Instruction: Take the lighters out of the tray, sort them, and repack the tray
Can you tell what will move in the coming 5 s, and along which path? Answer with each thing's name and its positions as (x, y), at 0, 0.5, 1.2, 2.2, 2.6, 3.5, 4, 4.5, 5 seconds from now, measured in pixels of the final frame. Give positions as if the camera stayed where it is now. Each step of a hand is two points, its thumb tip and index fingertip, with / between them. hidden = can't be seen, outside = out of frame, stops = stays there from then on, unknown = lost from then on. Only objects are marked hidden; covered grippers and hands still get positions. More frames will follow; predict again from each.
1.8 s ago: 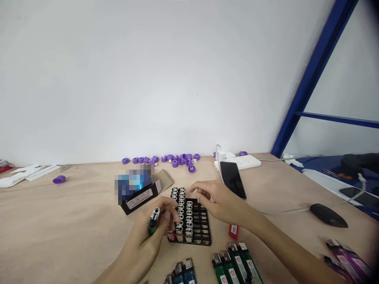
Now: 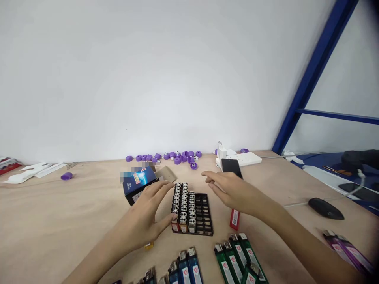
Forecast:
green lighter: (250, 275) (250, 275) hidden (216, 280) (226, 272) (198, 188) (196, 188) (195, 186) (194, 189)
green lighter: (233, 260) (233, 260) (233, 260) hidden hidden (188, 199) (188, 199) (187, 198) (180, 193)
green lighter: (224, 264) (224, 264) (224, 264) hidden hidden (181, 200) (181, 201) (179, 199) (172, 197)
left hand: (171, 211)/(175, 184) (177, 215)/(181, 192) (179, 218)/(184, 199) unknown
right hand: (210, 183)/(199, 175) outside/(231, 232) outside/(216, 245) outside/(206, 258) (224, 260)/(232, 278) (196, 184)/(200, 191) (197, 186)/(198, 191) (199, 187)/(196, 191) (202, 197)/(192, 195)

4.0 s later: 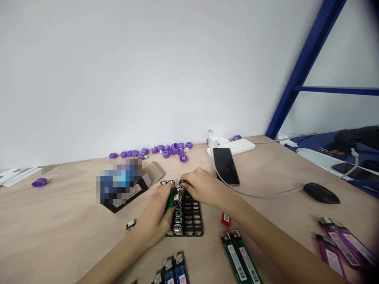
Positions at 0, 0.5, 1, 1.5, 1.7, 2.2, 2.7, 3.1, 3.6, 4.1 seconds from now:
green lighter: (176, 198) (176, 197) (166, 193) (170, 194) (179, 170) (181, 185) (181, 186) (178, 183) (178, 187) hidden
green lighter: (171, 199) (169, 197) (160, 197) (159, 195) (160, 193) (172, 202) (171, 201) (170, 200) (161, 194) (156, 204)
left hand: (173, 201)/(180, 198) (174, 200)/(179, 199) (170, 190)/(175, 187) (176, 192)/(181, 203) (169, 194)/(177, 186) (164, 208)/(182, 188) (164, 208)/(182, 189) (163, 208)/(181, 188) (167, 193)/(175, 183) (177, 209)/(171, 221)
right hand: (184, 183)/(186, 189) (187, 185)/(184, 189) (190, 195)/(179, 194) (168, 183)/(163, 181) (182, 162)/(178, 162) (181, 180)/(179, 186) (183, 180)/(182, 188) (180, 181)/(179, 188) (185, 185)/(173, 188) (159, 195)/(153, 198)

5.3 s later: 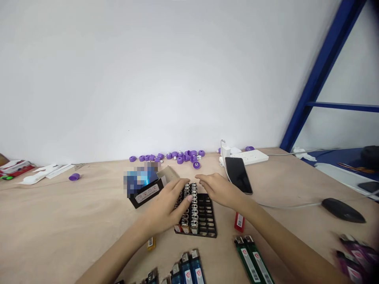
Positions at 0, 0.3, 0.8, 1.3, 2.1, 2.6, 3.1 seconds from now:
green lighter: (248, 260) (248, 260) (248, 260) (243, 259) (195, 230) outside (229, 256)
green lighter: (259, 260) (259, 260) (259, 260) (255, 265) (206, 234) outside (255, 269)
left hand: (191, 197)/(193, 184) (179, 192)/(184, 180) (186, 203)/(191, 194) (188, 208)/(194, 204) (229, 244)/(220, 240) unknown
right hand: (202, 183)/(194, 182) (228, 208)/(219, 197) outside/(226, 239) outside/(225, 225) (223, 257)/(217, 209) (214, 281)/(218, 278) (224, 228)/(240, 244)

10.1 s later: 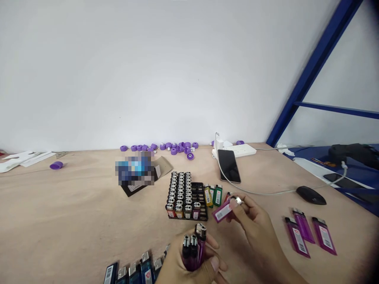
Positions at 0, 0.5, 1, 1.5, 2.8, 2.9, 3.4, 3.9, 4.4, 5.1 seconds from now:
purple lighter: (226, 210) (206, 198) (198, 203) stops
purple lighter: (201, 243) (181, 194) (180, 194) (180, 195) (203, 233) (210, 242) (212, 225) (209, 198) (204, 199) (202, 198)
purple lighter: (194, 252) (176, 199) (175, 199) (175, 199) (192, 245) (194, 251) (191, 243) (187, 234) stops
purple lighter: (187, 252) (172, 202) (171, 203) (170, 202) (184, 243) (187, 250) (184, 243) hidden hidden hidden
left hand: (223, 252)/(211, 244) (185, 199)/(182, 201) (185, 198)/(184, 197) (185, 198)/(181, 202) (208, 261)/(211, 241) (212, 273)/(215, 255) (208, 241)/(207, 224) (173, 242)/(196, 203) stops
right hand: (228, 199)/(225, 200) (209, 197)/(210, 187) (205, 204)/(194, 190) (203, 203)/(194, 189) (222, 245)/(210, 217) (220, 249)/(210, 222) (219, 219)/(214, 219) (206, 197)/(206, 197) (206, 199)/(201, 200) (203, 202)/(196, 200)

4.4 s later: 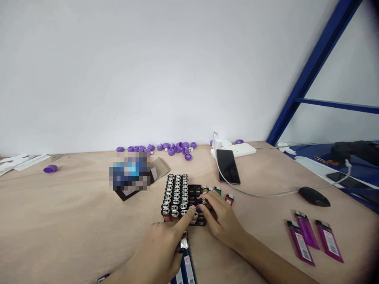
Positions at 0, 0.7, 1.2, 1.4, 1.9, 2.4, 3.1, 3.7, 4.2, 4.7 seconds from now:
purple lighter: (201, 204) (199, 202) (196, 201) (196, 202) (196, 202) (197, 200) (198, 199) (194, 201) stops
purple lighter: (184, 241) (183, 242) (184, 242) (185, 246) (187, 254) (187, 248) (187, 251) (188, 250) (195, 256) (200, 248)
purple lighter: hidden hidden hidden hidden hidden hidden hidden hidden (180, 251) (188, 252)
left hand: (169, 252)/(192, 208) (170, 252)/(190, 207) (171, 253)/(192, 205) (169, 253)/(192, 208) (165, 257)/(192, 215) (172, 256)/(188, 209) (168, 253)/(190, 211) (175, 256)/(190, 205) (186, 271)/(200, 245) outside/(204, 275)
right hand: (203, 203)/(198, 204) (200, 207)/(193, 205) (202, 206)/(197, 214) (203, 207)/(197, 215) (201, 207)/(197, 213) (201, 207)/(200, 215) (200, 207)/(199, 214) (204, 207)/(194, 206) (203, 246)/(199, 228) (201, 244)/(209, 243)

